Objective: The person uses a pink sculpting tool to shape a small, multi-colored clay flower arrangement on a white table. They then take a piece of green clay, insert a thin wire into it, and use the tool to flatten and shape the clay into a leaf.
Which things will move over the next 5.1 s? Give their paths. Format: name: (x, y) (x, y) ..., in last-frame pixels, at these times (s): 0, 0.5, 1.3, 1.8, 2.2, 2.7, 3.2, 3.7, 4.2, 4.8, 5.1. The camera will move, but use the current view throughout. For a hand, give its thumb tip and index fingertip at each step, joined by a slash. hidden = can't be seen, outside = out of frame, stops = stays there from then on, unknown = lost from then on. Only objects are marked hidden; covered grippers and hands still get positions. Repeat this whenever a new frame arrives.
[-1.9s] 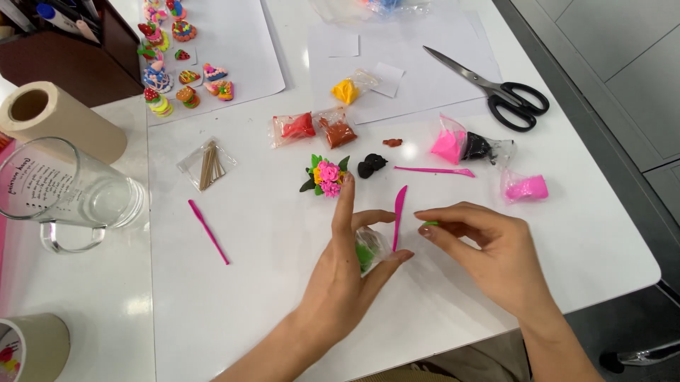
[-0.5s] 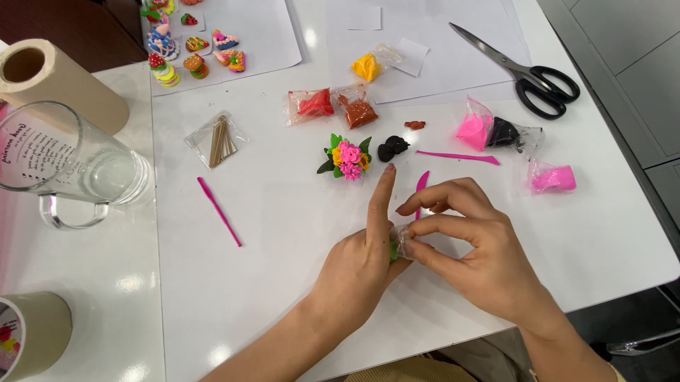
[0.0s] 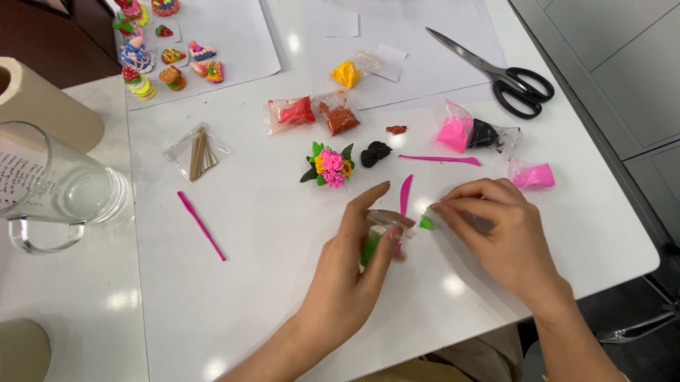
small plastic bag of green clay: (375, 245) (410, 253) (421, 252) (427, 263) (450, 257) (496, 13) (464, 22) stops
clear bag of toothpicks: (199, 153) (199, 153) (199, 153) (199, 153) (199, 153) (199, 153) (196, 150) (241, 155) (299, 223) (327, 265) (328, 269)
left hand: (393, 234)/(389, 191) (408, 243)/(379, 194) (405, 246)/(391, 203) (415, 253)/(392, 216) (427, 256)/(393, 221) (233, 160)/(211, 150) (218, 150)/(167, 111) (201, 145)/(174, 112) (271, 189)/(243, 152) (309, 217)/(284, 174) (317, 215)/(294, 170)
right hand: (441, 211)/(436, 208) (440, 233)/(436, 219) (461, 219)/(446, 196) (437, 252)/(431, 249) (459, 240)/(459, 238) (508, 4)/(506, 8) outside (327, 140)/(301, 135) (336, 201)/(319, 204) (364, 226)/(338, 247) (370, 227)/(346, 254)

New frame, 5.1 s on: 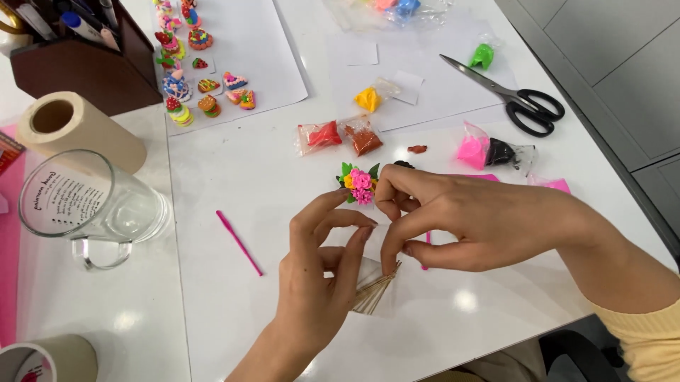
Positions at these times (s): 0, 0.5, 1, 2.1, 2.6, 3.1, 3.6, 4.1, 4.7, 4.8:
clear bag of toothpicks: (372, 289) (372, 300) (371, 295) (366, 288) (361, 286) (242, 199) (245, 181) stops
long thin toothpick: hidden hidden (370, 274) (361, 270) (359, 260) (418, 211) (416, 208) (415, 220) (402, 226) (405, 228)
left hand: (360, 238)/(342, 197) (359, 242)/(333, 199) (356, 241)/(324, 197) (348, 240)/(316, 196) (345, 236)/(307, 198) (216, 163)/(181, 142) (216, 165)/(228, 137) (397, 231)/(377, 207) (394, 237)/(374, 219) (395, 240)/(389, 229)
right hand: (412, 249)/(389, 275) (384, 253)/(366, 276) (373, 271)/(373, 271) (362, 254)/(364, 251) (371, 236)/(370, 234) (456, 181)/(451, 186) (451, 193)/(447, 194) (428, 217)/(424, 211) (407, 226)/(425, 242) (411, 228)/(430, 247)

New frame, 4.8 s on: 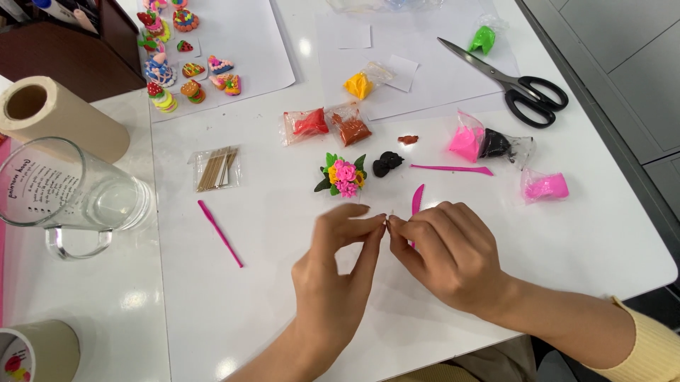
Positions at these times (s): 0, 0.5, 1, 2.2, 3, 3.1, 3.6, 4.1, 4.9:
long thin toothpick: (387, 219) (443, 331) (393, 253) (400, 252) (400, 246) (391, 238) (401, 256) (389, 239) (394, 211)
left hand: (375, 231)/(368, 219) (438, 350)/(411, 300) (376, 260)/(383, 251) (380, 256)/(363, 237) (384, 256)/(351, 250) (373, 249)/(341, 243) (382, 264)/(387, 272) (377, 242)/(334, 238) (337, 237)/(332, 233)
right hand: (393, 219)/(412, 239) (446, 336)/(446, 321) (390, 259)/(411, 255) (411, 241)/(410, 249) (408, 223)/(417, 248) (407, 234)/(413, 256) (396, 242)/(416, 245) (403, 239)/(398, 246) (407, 228)/(399, 224)

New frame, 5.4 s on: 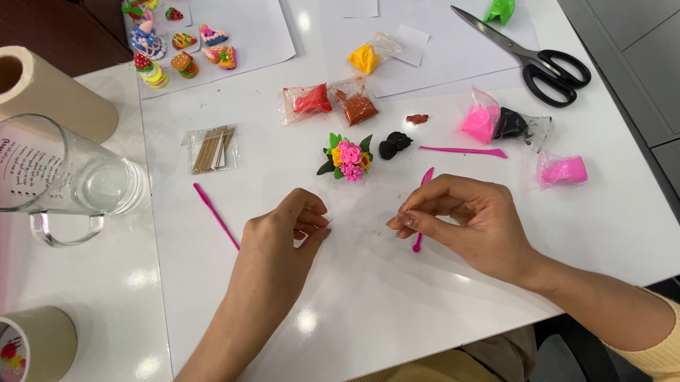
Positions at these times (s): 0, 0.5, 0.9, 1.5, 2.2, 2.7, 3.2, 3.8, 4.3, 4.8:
small piece of green clay: (457, 214) (457, 214) (457, 214) (457, 214) (457, 214) (457, 214) (457, 214) (457, 214) (457, 214) (482, 224)
long thin toothpick: (397, 216) (390, 223) (391, 223) (398, 235) (319, 202) (274, 183) stops
short toothpick piece: hidden hidden hidden hidden (327, 220) (323, 223) (369, 289) (392, 307) hidden hidden
left hand: (321, 232)/(322, 219) (392, 259)/(369, 221) (376, 237)/(373, 223) (394, 244)/(364, 239) (307, 210)/(304, 194) (252, 201)/(246, 170) (252, 180)/(243, 162) (273, 166)/(271, 152) (452, 226)/(470, 203) (485, 232)/(492, 208)
right hand: (407, 219)/(406, 216) (402, 226)/(405, 217) (404, 221)/(402, 216) (400, 227)/(402, 235) (401, 213)/(392, 207) (332, 215)/(343, 214) (386, 274)/(390, 276) (401, 381)/(402, 296) (455, 362)/(444, 354) (517, 252)/(514, 247)

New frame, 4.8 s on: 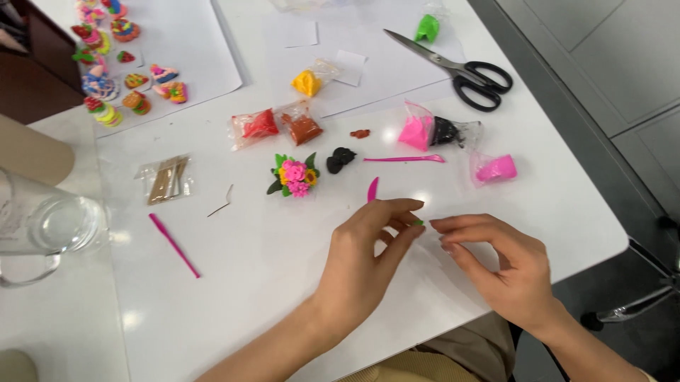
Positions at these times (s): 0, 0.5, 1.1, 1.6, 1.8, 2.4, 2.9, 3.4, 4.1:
small piece of green clay: (419, 223) (381, 250) hidden hidden hidden (380, 247) (385, 256) (379, 251) hidden
left hand: (416, 230)/(421, 207) (386, 258)/(384, 245) (362, 245)/(373, 250) (354, 237)/(373, 242) (359, 247)/(371, 222) (358, 240)/(380, 228) (368, 253)/(377, 232) (371, 262)/(376, 229) (363, 259)/(364, 207)
right hand: (449, 245)/(446, 241) (439, 248)/(438, 246) (406, 220)/(405, 214) (420, 210)/(416, 207) (410, 227)/(408, 220) (383, 250)/(384, 240) (367, 262)/(378, 241) (380, 252)/(381, 239) (377, 263)/(381, 244)

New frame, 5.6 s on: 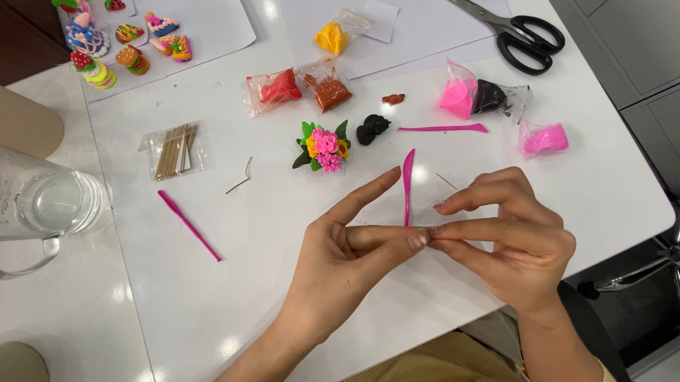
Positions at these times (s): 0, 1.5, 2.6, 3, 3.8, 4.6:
small piece of green clay: (424, 231) (432, 267) (430, 257) (426, 242) (428, 218) (418, 226)
left hand: (416, 238)/(398, 170) (431, 275)/(400, 179) (422, 261)/(381, 173) (421, 251)/(389, 176) (406, 234)/(385, 175) (420, 238)/(409, 194)
right hand: (431, 236)/(440, 229) (437, 268)/(429, 256) (429, 252)/(428, 244) (435, 233)/(420, 219) (429, 219)/(448, 214) (427, 233)/(442, 232)

